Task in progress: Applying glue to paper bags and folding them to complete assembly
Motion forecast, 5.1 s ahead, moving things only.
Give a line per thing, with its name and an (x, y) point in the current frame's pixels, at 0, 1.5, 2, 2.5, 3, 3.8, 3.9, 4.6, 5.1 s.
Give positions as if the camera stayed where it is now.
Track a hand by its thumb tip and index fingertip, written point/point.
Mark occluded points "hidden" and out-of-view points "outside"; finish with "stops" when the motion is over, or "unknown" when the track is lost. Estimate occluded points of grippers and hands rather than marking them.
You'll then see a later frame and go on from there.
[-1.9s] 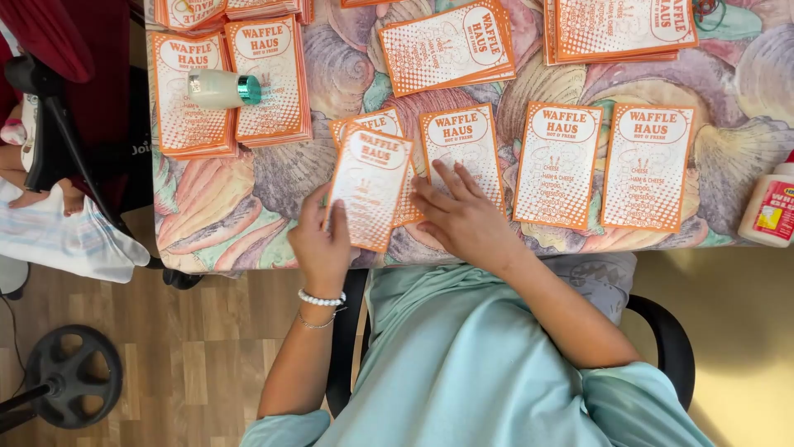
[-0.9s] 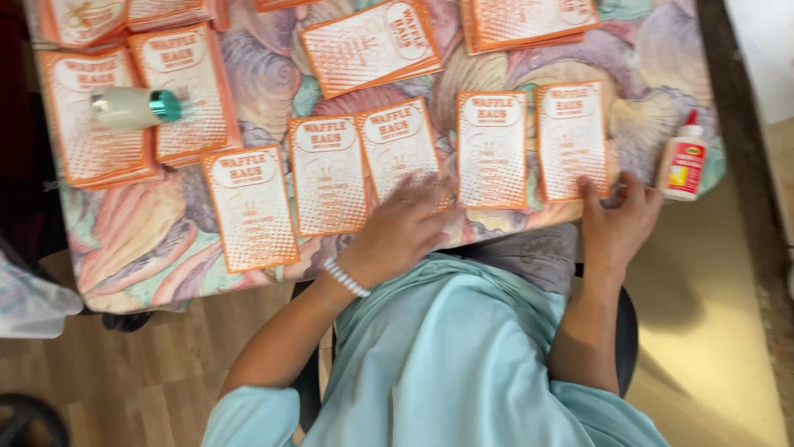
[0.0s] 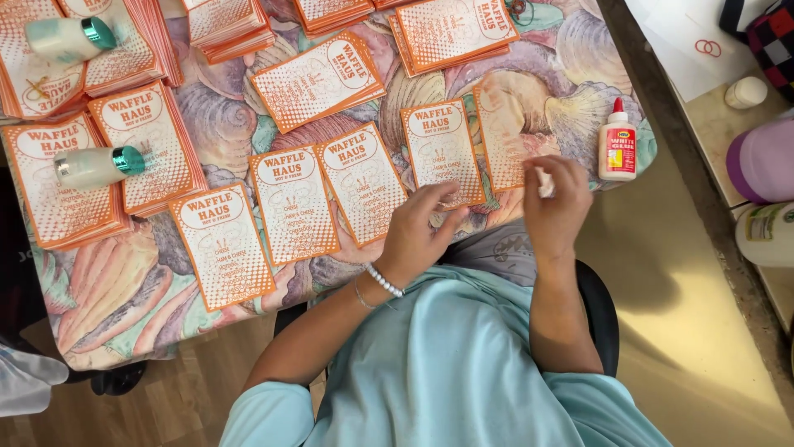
white glue bottle with red tip: (618, 147) (618, 147) (618, 147) (655, 148) (576, 175) (505, 189) (505, 189) (528, 186) (563, 179)
left hand: (466, 213)/(456, 185) (458, 186)/(454, 175) (464, 199)/(456, 193) (461, 237)/(461, 207) (456, 243)/(459, 208) (460, 243)/(461, 210) stops
right hand: (528, 162)/(529, 161) (564, 172)/(590, 145) (592, 174)/(624, 147) (645, 149)/(656, 153) (576, 178)/(587, 166) (502, 194)/(518, 181) (502, 193)/(519, 179) (528, 187)/(540, 175) (561, 178)/(576, 171)

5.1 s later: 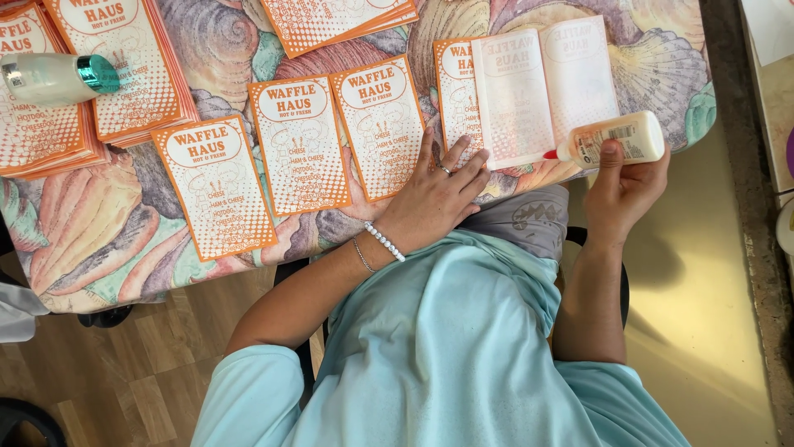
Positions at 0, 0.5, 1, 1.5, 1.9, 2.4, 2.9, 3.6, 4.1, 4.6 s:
orange and white Waffle Haus paper bag: (546, 91) (546, 91) (545, 92) (544, 90) (541, 89) (537, 96) (519, 102) (514, 94) (536, 83) (550, 124)
white glue bottle with red tip: (613, 142) (662, 138) (710, 131) (560, 143) (547, 131) (533, 88) (523, 41) outside (723, 52) (676, 130)
left hand: (478, 206)/(485, 174) (477, 208)/(484, 172) (474, 210)/(483, 172) (480, 204)/(485, 172) (479, 205)/(485, 173) (475, 211)/(481, 173) (477, 210)/(480, 171) (476, 205)/(479, 169) (491, 181)/(485, 164) (539, 82)/(581, 28)
right hand: (613, 141)/(629, 133) (668, 134)/(683, 130) (716, 126)/(741, 119) (564, 142)/(577, 130) (557, 132)/(569, 118) (534, 87)/(550, 80) (523, 38)/(541, 35) outside (723, 63)/(760, 61) (674, 136)/(692, 139)

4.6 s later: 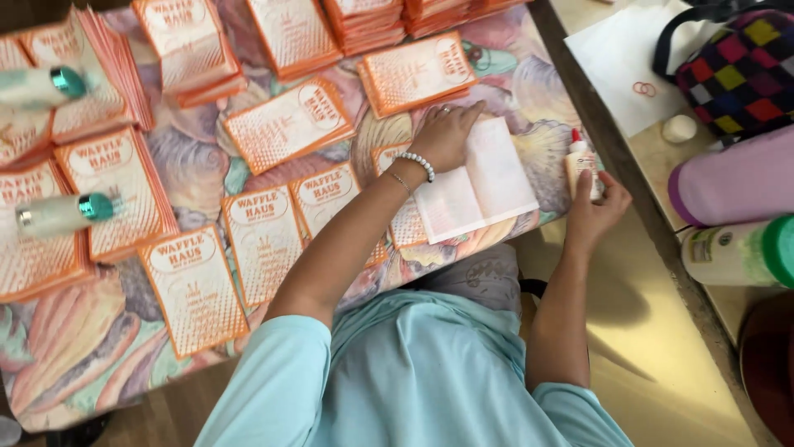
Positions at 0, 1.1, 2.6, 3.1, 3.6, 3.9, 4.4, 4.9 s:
orange and white Waffle Haus paper bag: (476, 181) (397, 260) (422, 240) (415, 245) (410, 257) (401, 243) (401, 223) (430, 233)
left hand: (461, 149)/(482, 103) (336, 220)/(284, 169) (393, 223)/(392, 214) (383, 226)/(384, 223) (386, 233)/(392, 226) (369, 224)/(372, 225) (331, 204)/(333, 193) (378, 203)/(378, 195)
right hand: (583, 175)/(599, 174) (433, 235)/(436, 163) (467, 215)/(523, 155) (458, 215)/(516, 155) (431, 245)/(447, 192) (434, 195)/(441, 204) (450, 224)/(471, 171) (479, 238)/(499, 154)

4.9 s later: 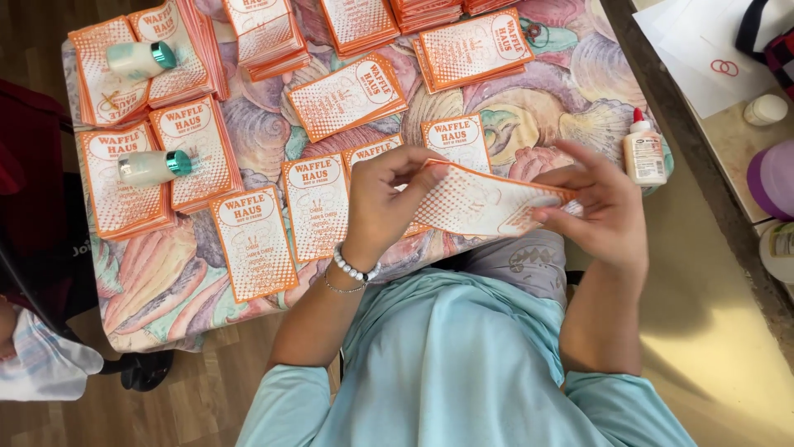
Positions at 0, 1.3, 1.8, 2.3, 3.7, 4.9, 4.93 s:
orange and white Waffle Haus paper bag: (489, 202) (493, 193) (493, 188) (464, 191) (447, 198) (412, 178) (414, 178)
left hand: (443, 169)/(444, 161) (426, 166)/(428, 163) (440, 165)/(440, 169) (442, 174)/(442, 171) (377, 176)/(376, 174) (331, 161)/(334, 161) (332, 160)/(335, 161)
right hand: (534, 220)/(563, 137) (555, 160)/(588, 122) (589, 149)/(599, 132) (472, 167)/(475, 167) (517, 171)/(562, 127) (555, 186)/(567, 185) (544, 192)/(555, 190)

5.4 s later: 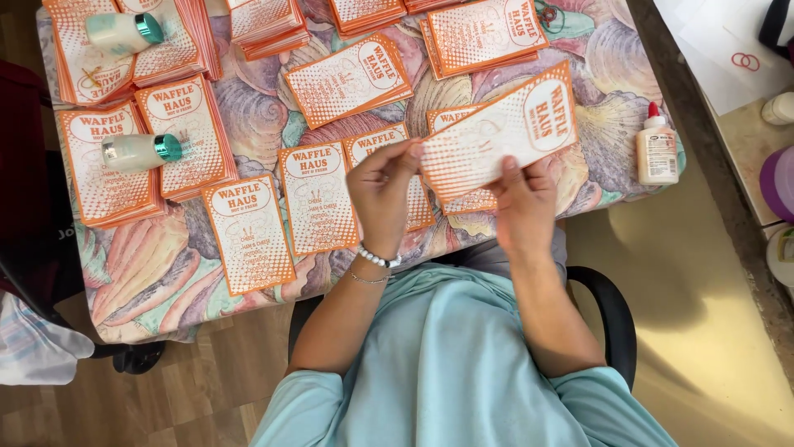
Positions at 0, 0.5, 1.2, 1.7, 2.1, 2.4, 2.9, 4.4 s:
orange and white Waffle Haus paper bag: (499, 133) (595, 95) (595, 114) stops
orange and white Waffle Haus paper bag: (459, 122) (459, 122) (478, 148) (507, 137) (506, 141) stops
white glue bottle with red tip: (656, 150) (656, 150) (656, 150) (656, 150) (656, 150) (656, 150) (659, 149) (484, 194)
left hand: (415, 144)/(419, 139) (500, 215)/(491, 189) (500, 189)/(501, 188) (467, 195)/(465, 162) (476, 210)/(462, 184) (469, 229)/(463, 190) (463, 238)/(465, 196) (462, 245)/(466, 216)
right hand: (509, 153)/(506, 144) (583, 127)/(585, 113) (526, 188)/(543, 167) (567, 174)/(573, 162) (568, 181)/(568, 171) (598, 180)/(612, 171) (651, 173)/(684, 146) (489, 200)/(521, 174)

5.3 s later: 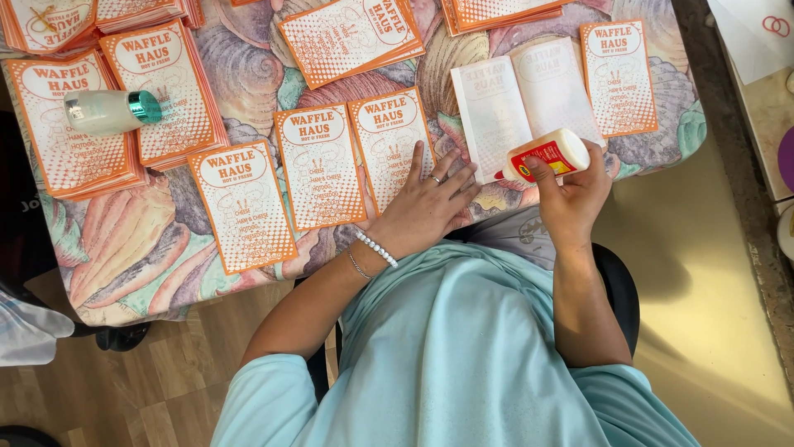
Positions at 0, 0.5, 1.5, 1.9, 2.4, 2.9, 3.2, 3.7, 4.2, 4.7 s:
orange and white Waffle Haus paper bag: (525, 107) (526, 107) (527, 108) (528, 110) (521, 107) (514, 102) (509, 101) (500, 115) (496, 112) (526, 110)
white glue bottle with red tip: (545, 158) (543, 156) (651, 133) (676, 129) (552, 152) (525, 134) (518, 112) (501, 62) (488, 19) (670, 88)
left hand: (473, 222)/(477, 188) (475, 222)/(478, 189) (470, 219)/(478, 187) (469, 220)/(477, 187) (469, 218)/(474, 187) (467, 218)/(474, 190) (466, 218)/(474, 189) (465, 211)/(475, 186) (463, 210)/(473, 186) (501, 90)/(502, 94)
right hand: (531, 161)/(563, 143) (527, 161)/(561, 143) (638, 124)/(666, 133) (666, 117)/(694, 126) (537, 152)/(565, 137) (514, 134)/(542, 113) (509, 112)/(538, 90) (491, 60)/(515, 48) (481, 15)/(508, 9) (688, 88)/(672, 72)

